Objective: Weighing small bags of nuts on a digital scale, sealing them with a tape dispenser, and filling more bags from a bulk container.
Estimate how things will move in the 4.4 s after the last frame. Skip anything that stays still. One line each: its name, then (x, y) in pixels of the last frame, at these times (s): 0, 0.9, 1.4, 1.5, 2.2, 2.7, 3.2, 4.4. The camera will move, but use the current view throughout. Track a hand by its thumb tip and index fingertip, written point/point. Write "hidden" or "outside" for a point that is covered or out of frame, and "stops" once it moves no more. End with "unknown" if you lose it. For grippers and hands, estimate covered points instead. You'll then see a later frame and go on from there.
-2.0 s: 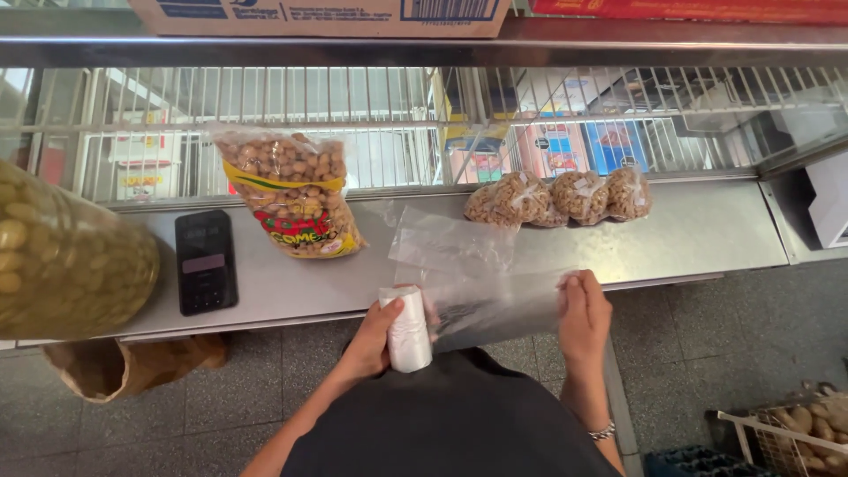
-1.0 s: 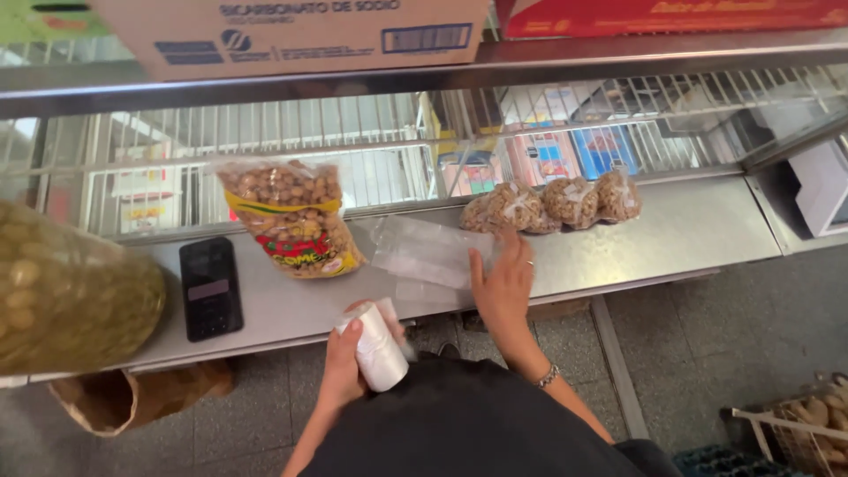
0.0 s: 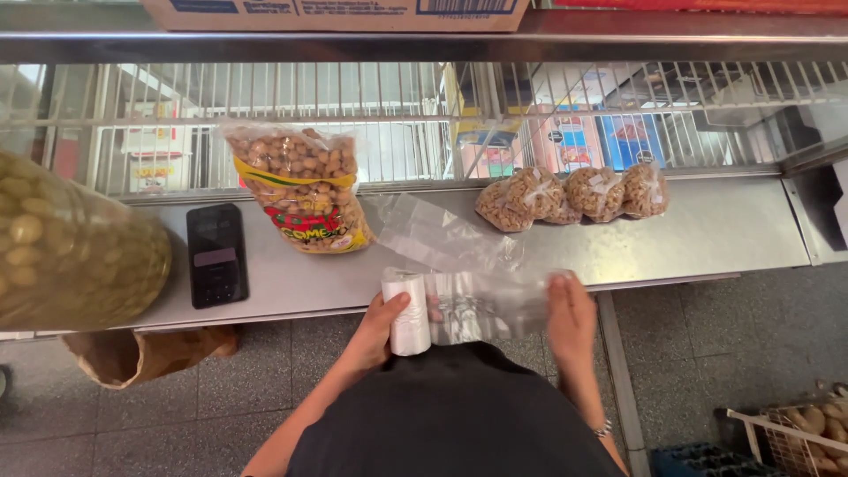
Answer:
white roll of plastic bags: (407, 314) (374, 304) (411, 317) (408, 321) (294, 323) (371, 337) (356, 312) hidden
large nut bag with yellow and red label: (302, 188) (302, 188) (302, 188) (302, 188) (302, 188) (302, 188) (302, 188) (305, 209)
small clear plastic bag: (501, 305) (445, 244) (445, 240) (445, 240) hidden hidden hidden hidden
small clear plastic bag: hidden hidden (468, 300) (488, 304) (503, 263) (432, 238) stops
left hand: (419, 290)/(424, 287) (369, 289)/(369, 287) (407, 291)/(427, 283) (407, 294)/(425, 285) (286, 295)/(292, 279) (373, 321)/(381, 299) (353, 296)/(339, 275) (276, 142)/(269, 141)
right hand: (560, 279)/(538, 290) (485, 255)/(517, 227) (502, 275)/(494, 286) (547, 271)/(532, 281) (597, 258)/(577, 269) (504, 217)/(494, 239) (493, 229)/(517, 207) (476, 287)/(473, 264)

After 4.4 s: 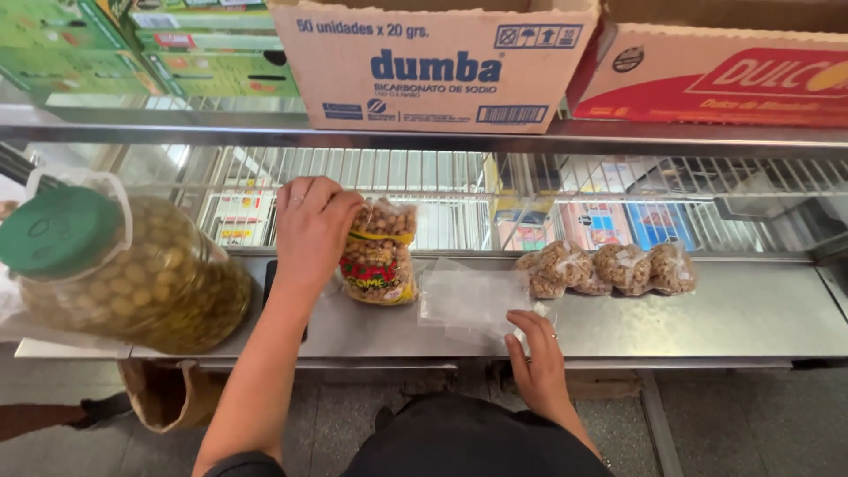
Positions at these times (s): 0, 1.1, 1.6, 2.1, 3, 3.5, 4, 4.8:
large nut bag with yellow and red label: (376, 249) (703, 357) (778, 315) (774, 303) (776, 329) (785, 319) (760, 298) (745, 300)
small metal blade: hidden hidden hidden hidden outside outside outside (763, 255)
left hand: (359, 200)/(355, 199) (606, 325)/(599, 313) (727, 294)/(729, 274) (719, 275)/(712, 269) (724, 322)/(719, 308) (734, 302)/(728, 290) (718, 254)/(709, 253) (734, 250)/(739, 245)
right hand: (510, 337)/(507, 317) (731, 341)/(702, 328) (801, 276)/(798, 275) outside outside outside outside (773, 268)/(776, 264)

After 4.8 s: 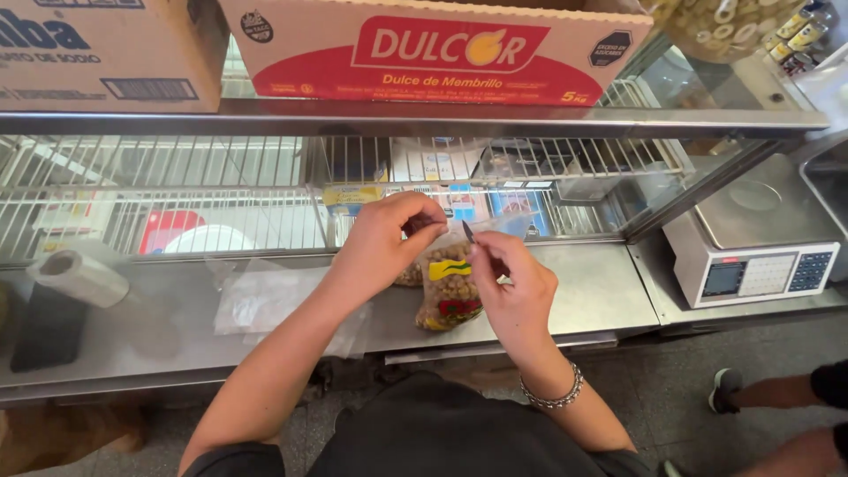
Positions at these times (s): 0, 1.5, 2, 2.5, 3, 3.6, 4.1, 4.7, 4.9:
small metal blade: (468, 232) (455, 229) (451, 231) (453, 232) (450, 238) (443, 246) (443, 246) (432, 252) (436, 253)
right hand: (475, 244)/(472, 240) (465, 239)/(460, 237) (464, 244)/(459, 241) (462, 237)/(458, 239) (461, 245)/(456, 247) (452, 254)/(447, 253) (450, 249)/(443, 250) (445, 259)/(437, 260) (457, 260)/(450, 253)

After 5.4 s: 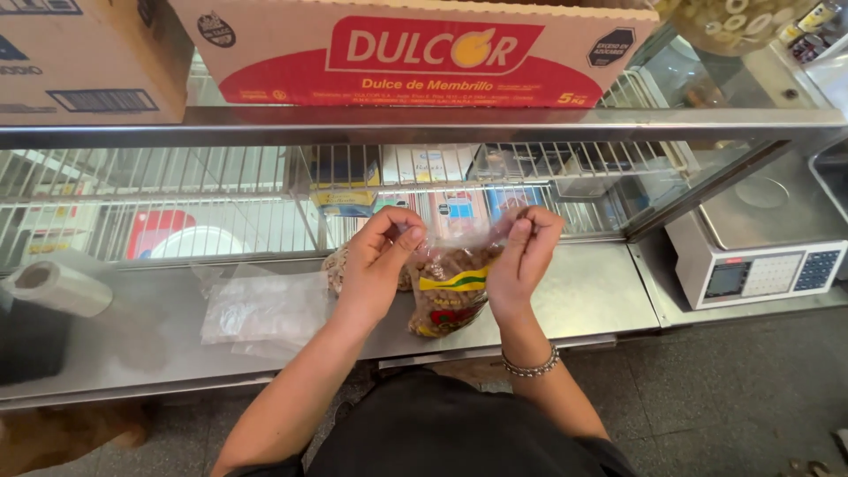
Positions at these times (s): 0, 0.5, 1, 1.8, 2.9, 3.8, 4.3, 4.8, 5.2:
large nut bag with yellow and red label: (453, 282) (452, 292) (450, 291) (467, 297) (460, 300) (457, 287) (501, 301) (594, 265) (599, 219)
small metal blade: (521, 215) (534, 217) (530, 212) (536, 212) (545, 209) (794, 36) hidden hidden hidden
clear plastic corner scrap: (416, 231) (210, 250) (188, 290) (164, 311) stops
left hand: (418, 227)/(421, 229) (230, 250)/(210, 243) (189, 292)/(186, 282) (443, 279)/(442, 265) (269, 311)/(216, 281) (467, 331)/(417, 261) (494, 343)/(465, 268) (589, 306)/(558, 230) (587, 265)/(552, 210)
right hand: (529, 221)/(519, 220) (538, 224)/(537, 226) (534, 222)/(534, 223) (545, 224)/(540, 218) (551, 217)/(551, 217) (760, 74)/(767, 65) (499, 350)/(518, 277) (561, 327)/(585, 278) (571, 257)/(598, 220)

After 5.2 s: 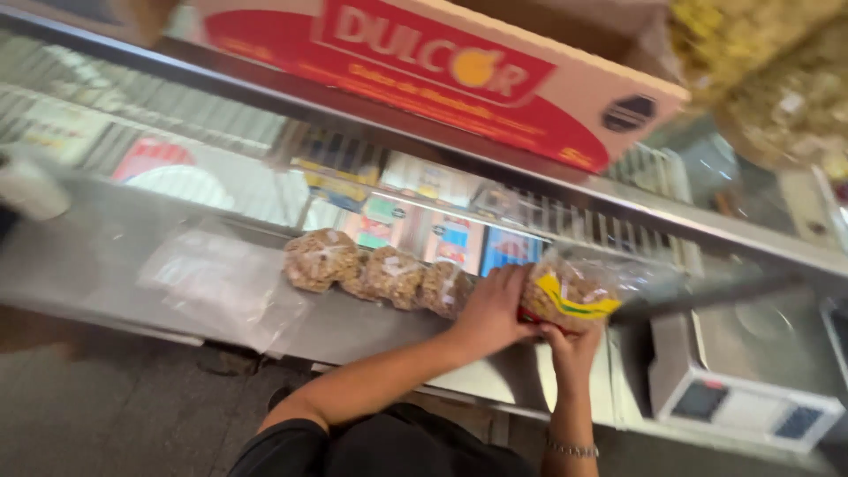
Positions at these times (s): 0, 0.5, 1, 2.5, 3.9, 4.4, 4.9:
small clear plastic bag: (212, 276) (212, 276) (209, 273) (361, 339) (461, 414) (438, 353) (444, 349)
left hand: (548, 335)/(531, 266) (330, 312)/(315, 288) (230, 299)/(226, 291) (329, 320)/(346, 291) (433, 439)/(427, 438) (401, 370)/(397, 370) (417, 372)/(418, 369)
right hand: (540, 320)/(579, 292) (571, 367)/(603, 338) (387, 342)/(374, 328) (396, 358)/(408, 333) (475, 399)/(487, 408) (454, 382)/(455, 367) (459, 375)/(445, 369)

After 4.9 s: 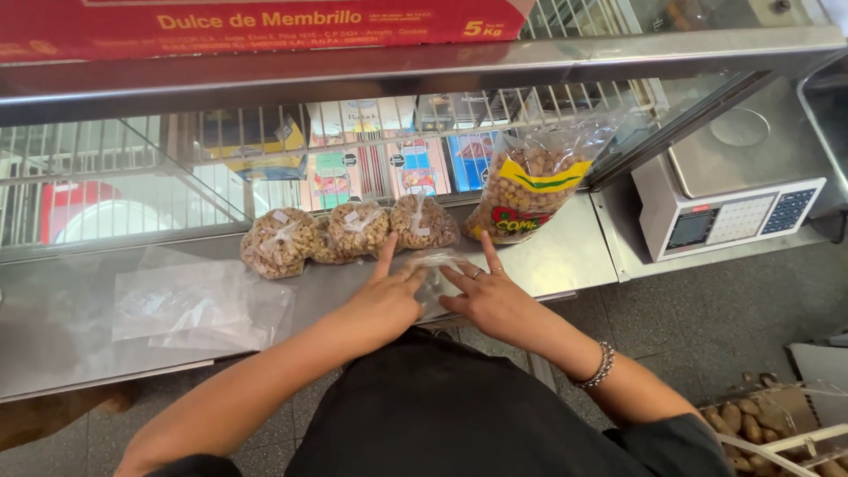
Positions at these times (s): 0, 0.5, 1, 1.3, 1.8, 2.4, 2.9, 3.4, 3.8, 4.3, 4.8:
large nut bag with yellow and red label: (534, 187) (534, 187) (531, 195) (549, 227) (511, 275) (486, 275) (486, 268) (475, 270) (469, 270) (463, 274) (460, 277)
small clear plastic bag: (433, 281) (437, 284) (422, 287) (419, 282) (427, 282) (413, 281) (410, 279) (401, 284) (397, 284) (389, 279) (399, 278)
left hand: (416, 312)/(416, 307) (414, 301)/(407, 300) (397, 294)/(405, 296) (390, 292)/(404, 286) (400, 292)/(406, 289) (396, 299)/(396, 297) (393, 299)/(396, 294) (413, 267)/(404, 251) (403, 255)/(398, 255) (394, 284)/(384, 252) (387, 312)/(394, 310)
right hand: (457, 298)/(443, 297) (523, 244)/(585, 191) (494, 230)/(526, 185) (519, 266)/(542, 214) (538, 319)/(540, 240) (531, 305)/(522, 244) (529, 300)/(524, 249) (522, 299)/(511, 246) (517, 299)/(506, 247) (513, 310)/(506, 257) (513, 310)/(505, 257)

